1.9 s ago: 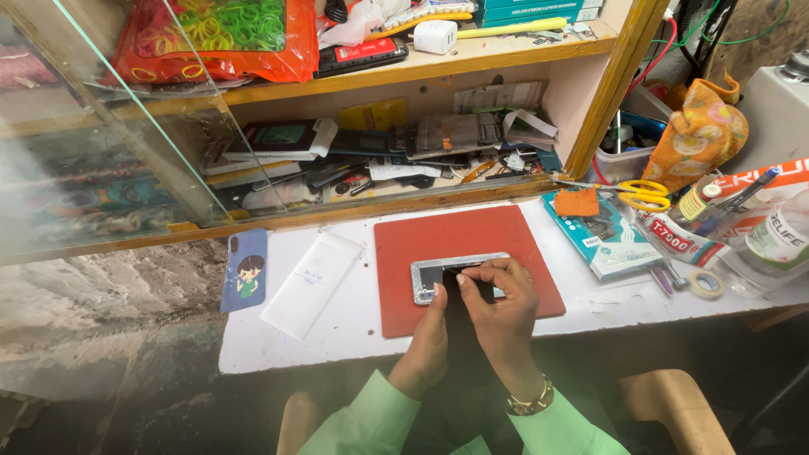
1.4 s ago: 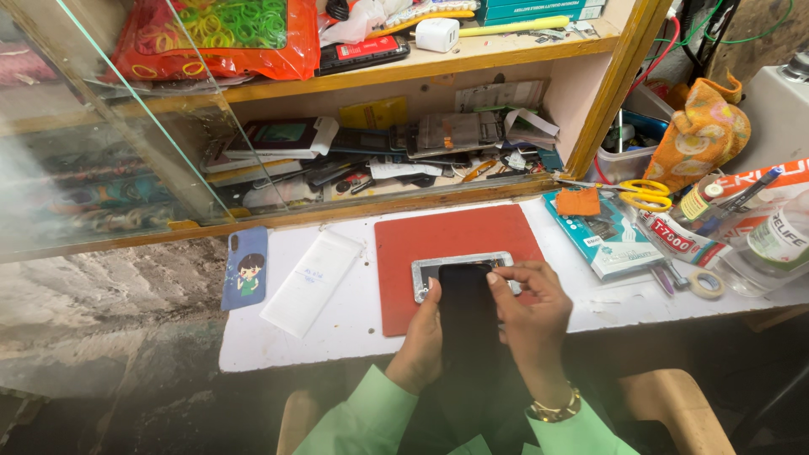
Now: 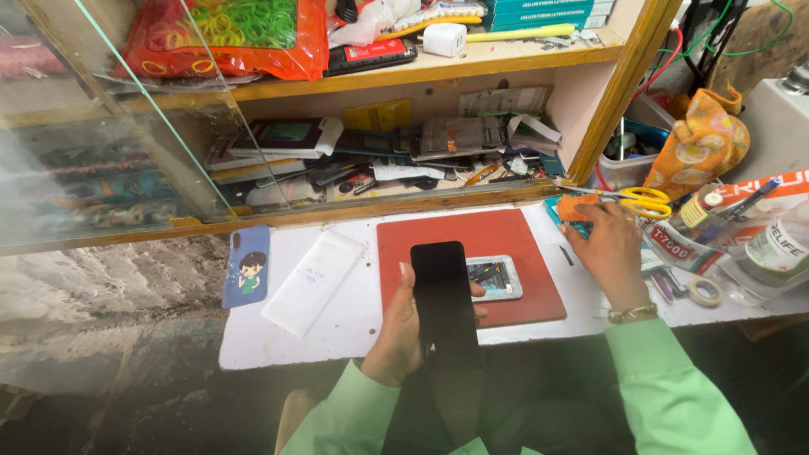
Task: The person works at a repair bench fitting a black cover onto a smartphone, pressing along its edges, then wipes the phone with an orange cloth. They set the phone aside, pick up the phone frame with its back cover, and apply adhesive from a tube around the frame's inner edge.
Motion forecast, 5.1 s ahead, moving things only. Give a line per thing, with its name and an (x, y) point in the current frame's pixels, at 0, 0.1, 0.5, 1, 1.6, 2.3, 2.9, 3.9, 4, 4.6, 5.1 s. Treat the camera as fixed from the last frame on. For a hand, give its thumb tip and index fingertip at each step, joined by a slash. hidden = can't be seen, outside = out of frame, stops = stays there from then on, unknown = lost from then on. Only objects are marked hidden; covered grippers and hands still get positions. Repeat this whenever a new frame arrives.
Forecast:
glossy blue phone back cover with black inner side: (445, 303) (445, 303) (449, 303) (442, 272) (431, 289) (426, 276) (420, 275) (465, 263) (465, 264) (461, 254) (469, 255)
small orange cloth: (575, 207) (573, 208) (476, 247) (429, 280) (435, 256) (421, 309) (423, 304) (506, 302) (506, 304) (536, 271) (437, 254)
left hand: (400, 263)/(473, 287) (397, 260)/(473, 283) (406, 270)/(465, 271) (401, 262)/(469, 274) (389, 267)/(422, 250) (376, 264)/(442, 257) (385, 258)/(443, 251) (393, 254)/(400, 239) (397, 259)/(413, 254) (407, 263)/(413, 260) (418, 274)/(423, 269)
right hand: (566, 227)/(579, 209) (572, 229)/(575, 215) (497, 266)/(493, 254) (440, 321)/(429, 298) (454, 286)/(438, 264) (430, 339)/(418, 321) (453, 311)/(439, 297) (526, 278)/(518, 273) (527, 279)/(521, 272) (547, 269)/(550, 251) (434, 286)/(429, 268)

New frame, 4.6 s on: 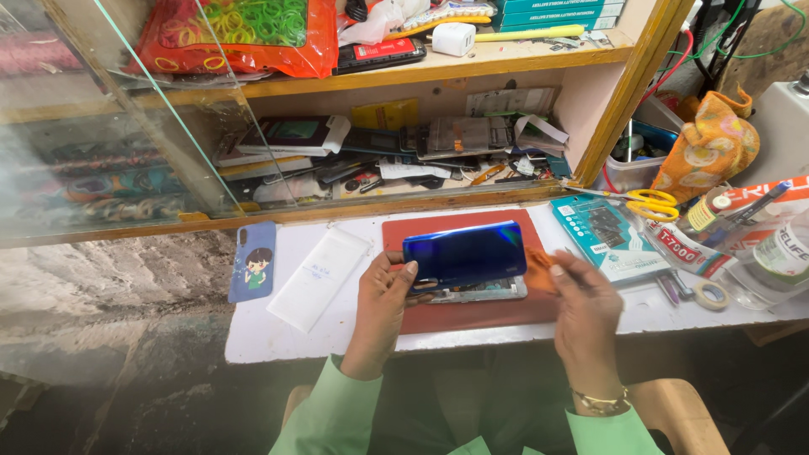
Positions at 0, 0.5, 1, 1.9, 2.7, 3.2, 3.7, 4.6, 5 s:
glossy blue phone back cover with black inner side: (465, 254) (474, 254) (470, 256) (424, 233) (409, 248) (415, 237) stops
small orange cloth: (540, 272) (442, 253) (429, 256) (583, 213) (611, 228) stops
silver open phone frame: (473, 291) (473, 291) (473, 291) (473, 291) (473, 291) (471, 270) (470, 284) stops
left hand: (411, 262)/(417, 259) (422, 273)/(426, 268) (418, 287)/(421, 278) (378, 259)/(381, 257) (369, 266)/(371, 258) (415, 282)/(409, 272) (421, 293)/(422, 284) (444, 339)/(418, 270) (437, 338)/(409, 278)
right hand: (551, 270)/(554, 253) (438, 285)/(433, 267) (440, 293)/(432, 268) (601, 235)/(593, 216) (500, 328)/(501, 251) (505, 330)/(515, 247) (518, 284)/(517, 264) (508, 285)/(507, 275) (634, 275)/(637, 254)

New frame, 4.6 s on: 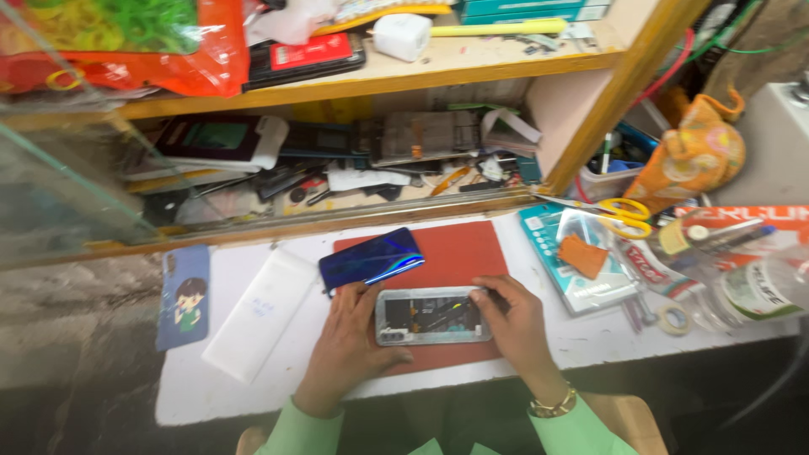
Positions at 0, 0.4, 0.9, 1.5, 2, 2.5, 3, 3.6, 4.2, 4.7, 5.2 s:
red and white T-7000 adhesive tube: (650, 269) (650, 269) (651, 273) (656, 261) (536, 343) (460, 386) (471, 388) (468, 384) (468, 361) (465, 356) (513, 331)
white paper sleeve with blue writing: (260, 315) (260, 315) (260, 315) (260, 315) (260, 315) (260, 315) (260, 315) (260, 315) (260, 315) (260, 315) (278, 284)
small white tube cap: hidden hidden hidden hidden hidden (381, 382) (433, 404) (427, 392) (421, 380) (420, 366) (355, 332)
left hand: (409, 360)/(380, 284) (402, 356)/(371, 291) (396, 352)/(372, 288) (354, 317)/(355, 305) (435, 396)/(413, 342) (388, 386)/(391, 374) (432, 422)/(445, 380) (435, 409)/(424, 393) (433, 389)/(418, 375) (423, 375)/(413, 370) (289, 293)/(269, 300)
right hand: (475, 295)/(475, 283) (605, 293)/(609, 273) (654, 292)/(663, 275) (677, 277)/(681, 275) (586, 381)/(589, 372) (525, 372)/(495, 342) (499, 400)/(483, 362) (491, 396)/(476, 359) (490, 366)/(477, 339) (481, 365)/(475, 335) (524, 343)/(522, 319)

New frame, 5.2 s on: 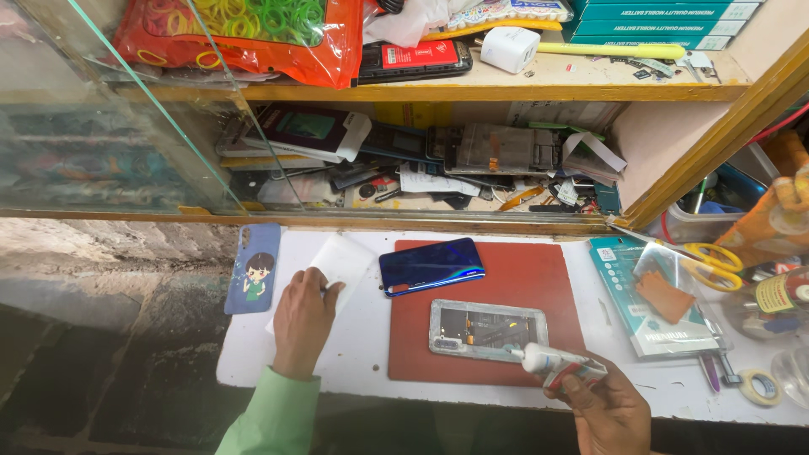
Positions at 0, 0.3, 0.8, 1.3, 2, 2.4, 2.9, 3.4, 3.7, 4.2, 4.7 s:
glossy blue phone back cover with black inner side: (432, 267) (432, 267) (431, 266) (392, 252) (297, 288) (304, 293) stops
silver open phone frame: (488, 331) (488, 331) (488, 331) (488, 331) (488, 331) (488, 331) (488, 332) (491, 332) (492, 329) (489, 303) (493, 306)
red and white T-7000 adhesive tube: (560, 364) (568, 363) (569, 365) (579, 369) (584, 371) (577, 369) (575, 368) (568, 339) (559, 333) (559, 323) (491, 318)
white paper sleeve with blue writing: (336, 273) (322, 275) (332, 300) stops
small white tube cap: (401, 333) (369, 308) (322, 272) hidden hidden hidden hidden hidden hidden hidden hidden
left hand: (340, 285)/(321, 287) (331, 268)/(308, 269) (411, 279)/(373, 272) (337, 242)/(334, 238) (302, 238)/(295, 227) (308, 248)/(295, 235) (447, 374)/(432, 290) (450, 366)/(437, 299) (459, 353)/(455, 295) (446, 301)/(454, 286) (450, 306)/(461, 282)
right hand: (571, 379)/(572, 353) (580, 379)/(580, 353) (579, 382)/(581, 357) (586, 384)/(590, 362) (592, 387)/(594, 366) (585, 386)/(588, 364) (588, 391)/(585, 360) (575, 360)/(581, 338) (564, 351)/(573, 329) (563, 342)/(580, 317) (499, 336)/(512, 314)

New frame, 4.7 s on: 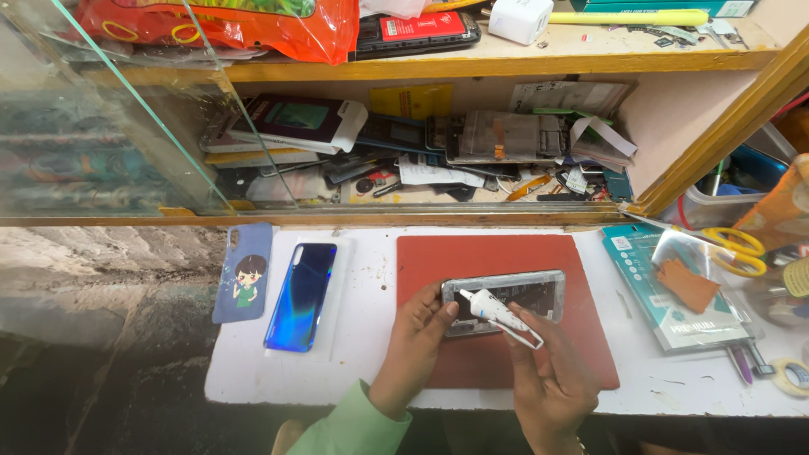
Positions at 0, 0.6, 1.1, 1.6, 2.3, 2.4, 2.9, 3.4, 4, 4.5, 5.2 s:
red and white T-7000 adhesive tube: (502, 316) (503, 315) (495, 312) (495, 309) (500, 308) (502, 309) (500, 309) (505, 309) (508, 309) (508, 308) (524, 309)
right hand: (512, 335)/(525, 311) (511, 333)/(523, 310) (503, 330)/(516, 306) (504, 326)/(515, 304) (511, 325)/(523, 305) (511, 325)/(523, 305) (512, 328)/(525, 307) (514, 326)/(525, 305) (518, 326)/(530, 305) (518, 323)/(532, 304) (534, 323)/(548, 304)

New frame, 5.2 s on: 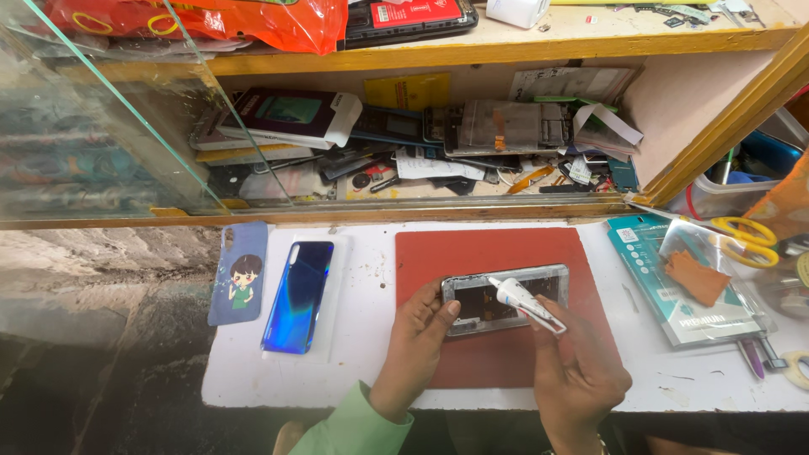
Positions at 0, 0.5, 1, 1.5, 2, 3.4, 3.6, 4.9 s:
red and white T-7000 adhesive tube: (527, 305) (532, 303) (539, 303) (545, 301) (542, 302) (559, 302) (568, 301) (580, 298)
right hand: (538, 319)/(552, 299) (542, 316)/(554, 297) (549, 316)/(561, 299) (555, 315)/(567, 297) (551, 316)/(564, 299) (569, 313)/(582, 297) (574, 313)/(589, 297) (586, 310)/(603, 297)

